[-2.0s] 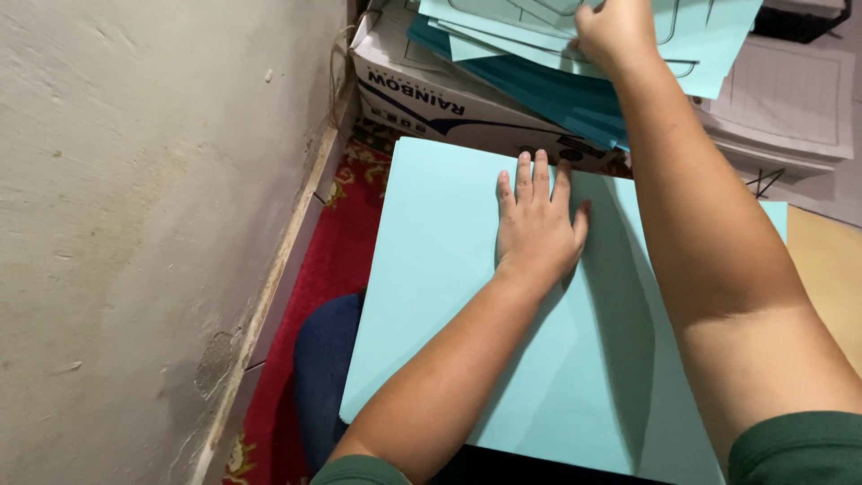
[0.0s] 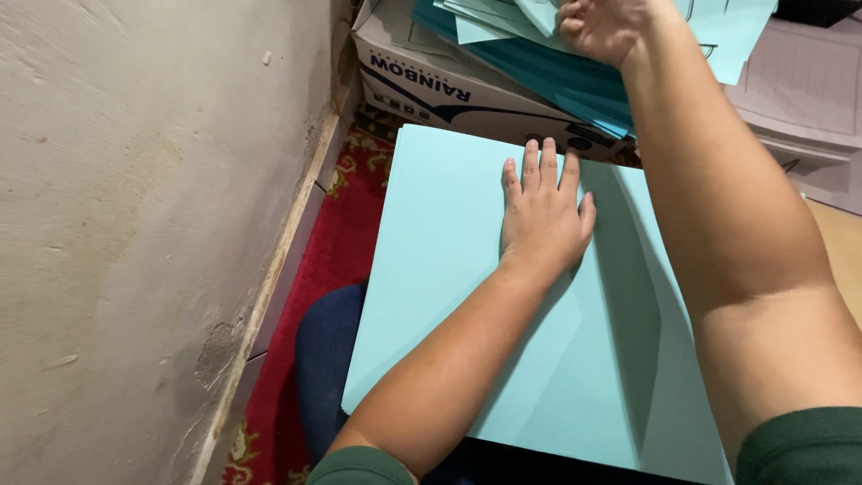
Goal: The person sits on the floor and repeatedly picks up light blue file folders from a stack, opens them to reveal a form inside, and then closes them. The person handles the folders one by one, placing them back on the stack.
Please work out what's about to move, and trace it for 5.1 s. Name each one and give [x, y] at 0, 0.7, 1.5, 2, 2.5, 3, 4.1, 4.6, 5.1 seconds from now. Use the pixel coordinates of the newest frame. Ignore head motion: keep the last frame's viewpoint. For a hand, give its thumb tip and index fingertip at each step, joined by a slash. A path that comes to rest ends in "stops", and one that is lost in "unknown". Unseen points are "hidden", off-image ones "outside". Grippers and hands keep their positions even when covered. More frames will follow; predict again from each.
light blue printed file folder: [552, 13] [573, 15] [610, 125] [639, 212] [701, 353] [676, 343] [671, 343] [669, 343] [676, 348]
left hand: [589, 197]/[570, 153] [594, 197]/[576, 149] [588, 188]/[572, 143] [594, 253]/[585, 214] [592, 322]/[589, 269] [584, 325]/[590, 281] [582, 339]/[592, 293] stops
right hand: outside [584, 48]/[601, 22] unknown

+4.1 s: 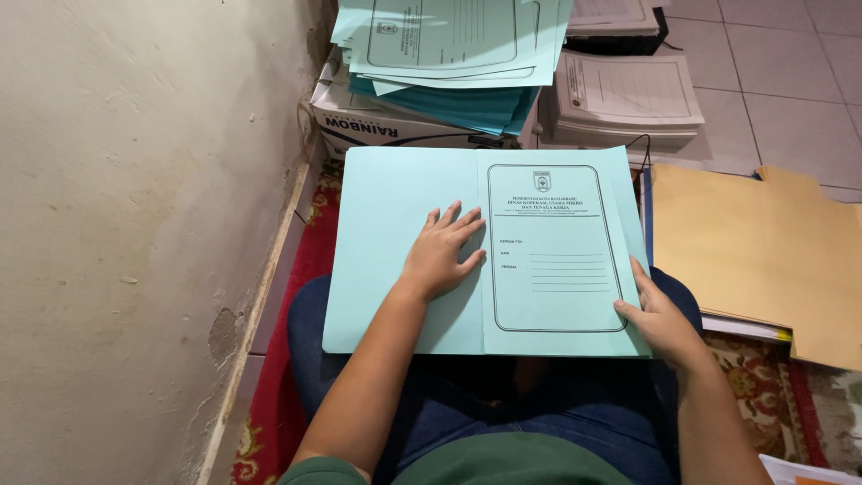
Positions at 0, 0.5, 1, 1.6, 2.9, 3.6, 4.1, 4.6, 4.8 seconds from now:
light blue printed file folder: [558, 252] [557, 253] [558, 252] [552, 251] [554, 249] [548, 236] [488, 255] stops
left hand: [484, 252]/[486, 220] [486, 251]/[485, 220] [485, 250]/[486, 219] [484, 250]/[485, 219] [484, 251]/[485, 221] [479, 248]/[483, 221] [376, 227]/[397, 204] [476, 253]/[471, 224] [495, 224]/[502, 196]
right hand: [621, 304]/[636, 255] [623, 304]/[637, 256] [617, 308]/[635, 260] [608, 296]/[630, 255] [608, 291]/[613, 244] [515, 268]/[495, 257] [479, 282]/[476, 249] [474, 290]/[474, 258] [485, 288]/[484, 266]

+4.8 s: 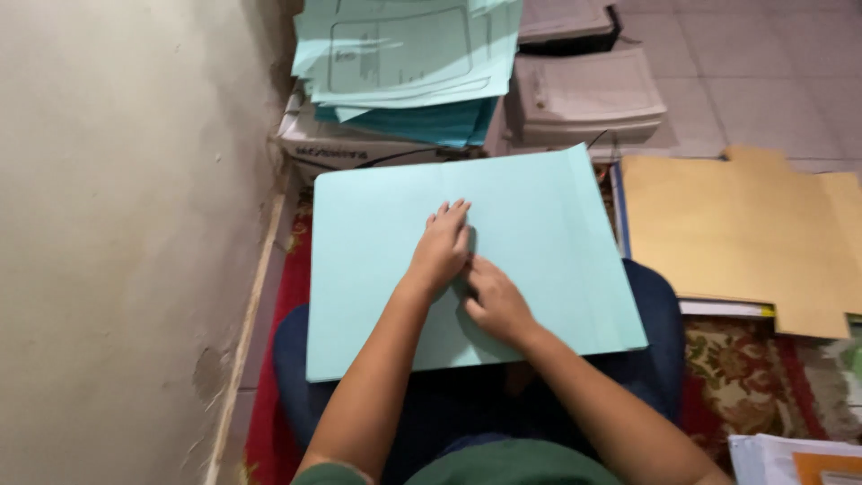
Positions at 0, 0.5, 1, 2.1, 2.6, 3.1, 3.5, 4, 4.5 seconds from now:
left hand: [465, 231]/[468, 203] [468, 228]/[466, 209] [467, 230]/[466, 210] [484, 237]/[466, 205] [486, 239]/[462, 206] [478, 233]/[458, 203] [459, 230]/[448, 202] [425, 217]/[417, 195] [435, 217]/[427, 198]
right hand: [460, 295]/[457, 274] [498, 292]/[496, 261] [613, 307]/[614, 278] [549, 223]/[563, 193] [555, 264]/[570, 229] [533, 178]/[552, 151] [518, 231]/[537, 198] [431, 244]/[427, 209] [472, 189]/[493, 163]

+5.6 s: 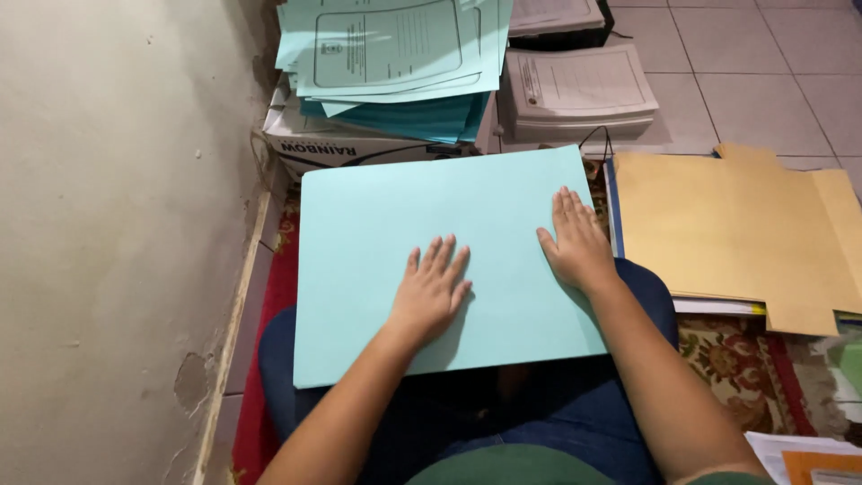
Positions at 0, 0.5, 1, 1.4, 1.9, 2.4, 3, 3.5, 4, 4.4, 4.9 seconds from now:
light blue printed file folder: [451, 264] [446, 259] [452, 258] [451, 257] [456, 255] [453, 255] [447, 256] [366, 268] stops
light blue printed file folder: [389, 43] [389, 43] [389, 43] [389, 43] [389, 43] [389, 43] [389, 43] [389, 43] [396, 43] [416, 75] [501, 220]
left hand: [468, 279]/[466, 248] [459, 201]/[448, 174] [434, 243]/[430, 211] [427, 237]/[418, 203] [424, 241]/[422, 207] [456, 227]/[446, 197] [432, 174]/[424, 149] [392, 168]/[391, 145] [395, 163]/[404, 152] [383, 144]/[394, 140] [435, 219]/[452, 206]
right hand: [537, 229]/[555, 196] [535, 226]/[554, 193] [481, 264]/[489, 222] [423, 214]/[422, 180] [497, 174]/[516, 147] [552, 250]/[567, 216] [508, 263]/[514, 224] [426, 138]/[421, 130] [431, 81]/[435, 71] [439, 125]/[449, 138] [573, 251]/[593, 216]

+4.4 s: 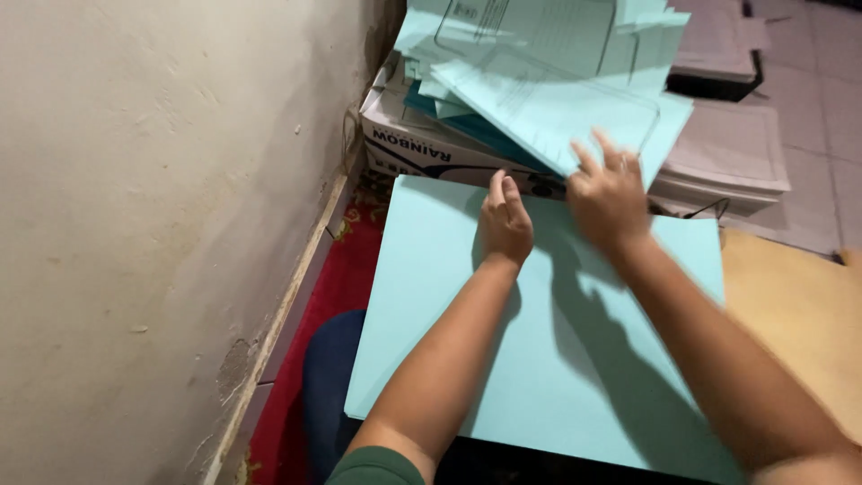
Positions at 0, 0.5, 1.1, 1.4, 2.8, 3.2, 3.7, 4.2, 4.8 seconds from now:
light blue printed file folder: [566, 115] [628, 311] [633, 346] [628, 344] [616, 335] [618, 337] [619, 337] [620, 342] [639, 333]
left hand: [509, 184]/[513, 176] [565, 298]/[579, 282] [540, 325]/[545, 285] [544, 333]/[545, 281] [547, 341]/[545, 288] [546, 340]/[545, 288] [544, 338]/[544, 288] [542, 340]/[544, 289] [538, 330]/[546, 288]
right hand: [576, 178]/[582, 193] [701, 369]/[731, 331] [716, 404]/[726, 358] [710, 398]/[720, 354] [701, 393]/[712, 352] [703, 387]/[711, 350] [689, 399]/[710, 361] [700, 395]/[702, 356] [701, 367]/[655, 325]

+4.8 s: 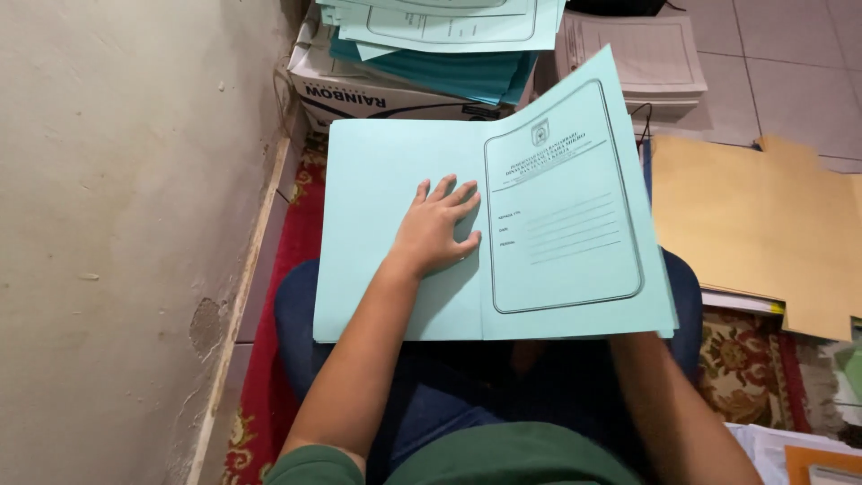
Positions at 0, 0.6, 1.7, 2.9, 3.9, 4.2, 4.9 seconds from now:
light blue printed file folder: [563, 216] [481, 235] [487, 235] [483, 230] [484, 233] stops
left hand: [479, 235]/[482, 197] [312, 171]/[330, 134] [493, 198]/[496, 168] [527, 219]/[504, 171] [527, 219]/[506, 176] [519, 206]/[506, 175] [469, 182]/[464, 154]
right hand: [614, 230]/[578, 208] [495, 266]/[470, 248] [571, 274]/[577, 241] [579, 193]/[594, 161] [579, 172]/[600, 141] [575, 163]/[596, 133] [457, 193]/[460, 152]

